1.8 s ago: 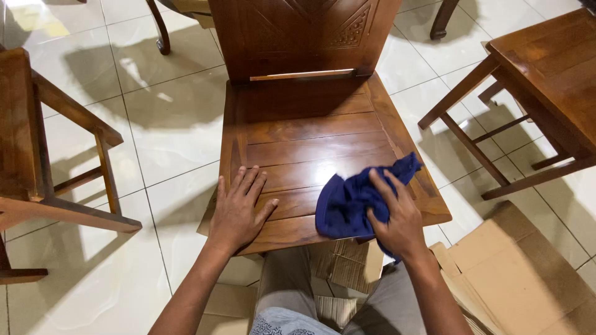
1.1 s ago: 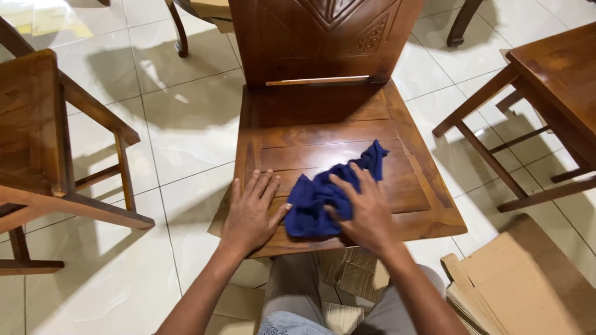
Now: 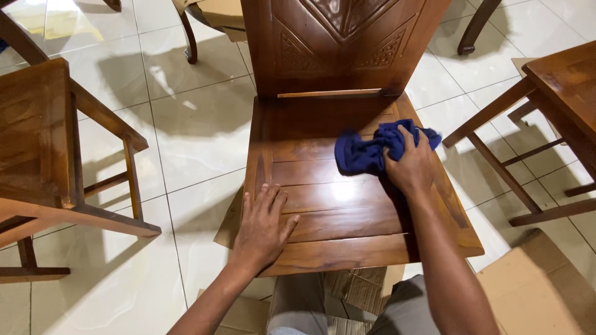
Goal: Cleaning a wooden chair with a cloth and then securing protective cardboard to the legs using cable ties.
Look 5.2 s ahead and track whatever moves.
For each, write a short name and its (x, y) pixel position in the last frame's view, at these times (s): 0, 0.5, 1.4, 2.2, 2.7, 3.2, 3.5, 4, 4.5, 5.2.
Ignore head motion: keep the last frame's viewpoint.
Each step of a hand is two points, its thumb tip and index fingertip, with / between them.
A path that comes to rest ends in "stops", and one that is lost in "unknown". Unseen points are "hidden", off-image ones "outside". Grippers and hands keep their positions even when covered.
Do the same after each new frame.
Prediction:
dark blue cloth: (382, 149) (279, 161) (275, 164) (324, 242) (390, 211) (364, 215) (297, 194) (307, 242) (365, 235) (413, 236)
left hand: (298, 216)/(287, 195) (294, 217)/(284, 195) (291, 213)/(287, 197) (297, 222)/(296, 205) (304, 235)/(297, 210) (293, 233)/(290, 217) (278, 222)/(271, 200) (297, 239)/(293, 210) (319, 253)/(315, 214) (316, 246)/(308, 212)
right hand: (385, 153)/(399, 128) (290, 165)/(291, 133) (283, 171)/(281, 139) (329, 260)/(334, 223) (389, 213)/(406, 184) (371, 217)/(375, 182) (296, 201)/(297, 167) (312, 258)/(304, 220) (374, 248)/(377, 212) (422, 237)/(436, 207)

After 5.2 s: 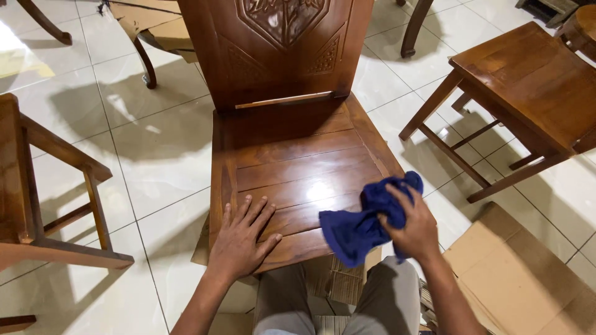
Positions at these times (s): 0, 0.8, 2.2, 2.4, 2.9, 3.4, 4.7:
dark blue cloth: (371, 216) (299, 141) (308, 70) (310, 80) (285, 78) (245, 92) (298, 15)
left hand: (280, 237)/(270, 206) (277, 237)/(269, 207) (263, 140)/(251, 126) (263, 142)/(249, 127) (262, 144)/(246, 132) (262, 147)/(246, 139) (262, 153)/(248, 142)
right hand: (379, 216)/(388, 186) (302, 139)/(313, 113) (309, 70)/(314, 44) (311, 93)/(302, 83) (289, 95)/(272, 82) (247, 108)/(232, 100) (302, 20)/outside

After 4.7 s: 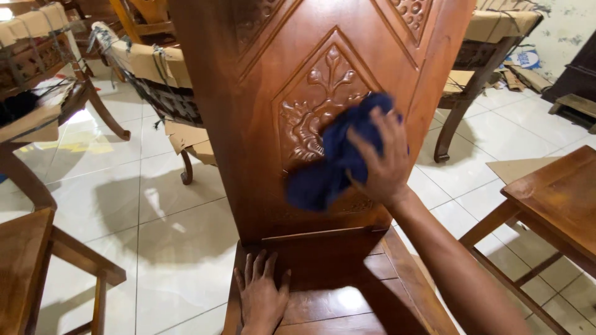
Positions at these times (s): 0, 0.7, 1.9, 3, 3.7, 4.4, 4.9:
dark blue cloth: (343, 154) (307, 114) (229, 68) (373, 152) (271, 244) outside outside
wooden chair with carved backrest: (319, 223) (319, 223) (319, 223) (319, 223) (319, 223) (319, 223) (335, 242)
left hand: (288, 274)/(274, 256) (290, 270)/(275, 252) (291, 290)/(279, 269) (296, 275)/(284, 257) (257, 244)/(250, 236) outside outside/(241, 331)
right hand: (346, 155)/(350, 129) (294, 125)/(286, 94) (226, 68)/(196, 31) (370, 162)/(381, 137) (274, 264)/(264, 233) outside/(363, 315) outside

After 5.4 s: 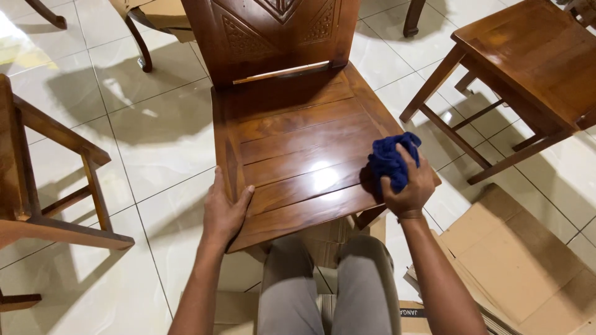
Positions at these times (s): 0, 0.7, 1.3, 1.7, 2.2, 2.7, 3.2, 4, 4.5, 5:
dark blue cloth: (393, 160) (385, 191) (431, 130) (354, 156) (351, 168) (320, 234) (319, 233) (314, 238) (315, 245) (318, 248)
wooden chair with carved backrest: (298, 121) (300, 115) (325, 98) (328, 96) (328, 93) (338, 101) (335, 102) (348, 104) (350, 106) (335, 113)
left hand: (253, 189)/(219, 169) (229, 197)/(211, 176) (286, 176)/(265, 161) (291, 171)/(270, 156) (291, 172)/(268, 157) (292, 171)/(270, 157) (293, 172)/(270, 156) (295, 169)/(275, 153) stops
right hand: (382, 176)/(396, 146) (366, 202)/(387, 175) (414, 135)/(432, 107) (336, 172)/(347, 142) (335, 183)/(348, 152) (303, 243)/(324, 242) (308, 230)/(337, 214) (320, 231)/(333, 223) (321, 233)/(332, 225) (313, 231)/(336, 227)

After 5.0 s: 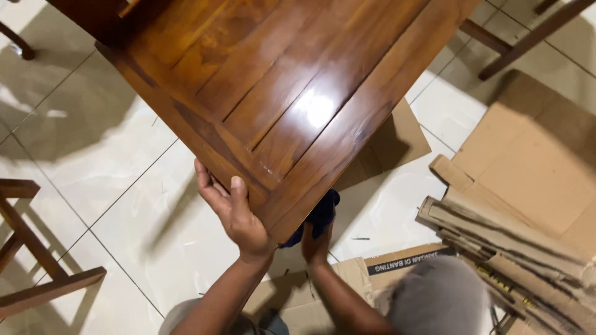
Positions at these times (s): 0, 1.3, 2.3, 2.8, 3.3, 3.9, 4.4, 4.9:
dark blue cloth: (319, 214) (330, 170) (349, 172) (401, 185) (386, 205) (386, 205) hidden hidden
wooden chair with carved backrest: (270, 65) (296, 39) (290, 53) (273, 60) (264, 65) (244, 95) stops
left hand: (243, 175)/(200, 156) (274, 136)/(269, 126) (304, 197)/(307, 189) (302, 201)/(299, 187) (273, 201)/(296, 186) (214, 300)/(217, 283) outside outside
right hand: (303, 215)/(330, 201) (281, 188)/(335, 178) (325, 193)/(352, 175) (392, 223)/(401, 179) (442, 238)/(443, 215) (237, 275)/(229, 266) outside/(159, 332) (189, 318)/(174, 306)

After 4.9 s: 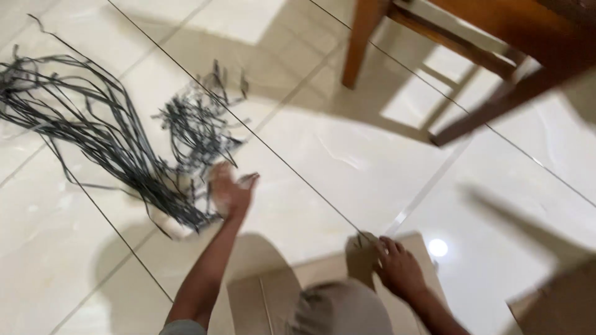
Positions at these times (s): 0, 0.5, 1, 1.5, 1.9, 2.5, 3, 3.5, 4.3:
tangled bunch of short black ties: (200, 126) (187, 113) (196, 113) (298, 149) (358, 192) (363, 193) (363, 193) (364, 193) (426, 202)
bundle of long black ties: (98, 144) (98, 144) (98, 144) (98, 144) (98, 144) (79, 168) (130, 153) (201, 163) (243, 164)
left hand: (254, 176)/(222, 165) (189, 100)/(156, 121) (211, 115)/(189, 110) (301, 170)/(304, 152) (380, 214)/(378, 192) (162, 189)/(117, 214) (196, 190)/(173, 184) (272, 218)/(256, 205) (290, 213)/(272, 200)
right hand: (371, 261)/(375, 239) (339, 246)/(360, 230) (326, 253)/(348, 235) (334, 249)/(350, 226) (369, 247)/(378, 236) (370, 254)/(385, 243) (370, 253)/(381, 239) (342, 222)/(354, 191) (405, 211)/(416, 198)

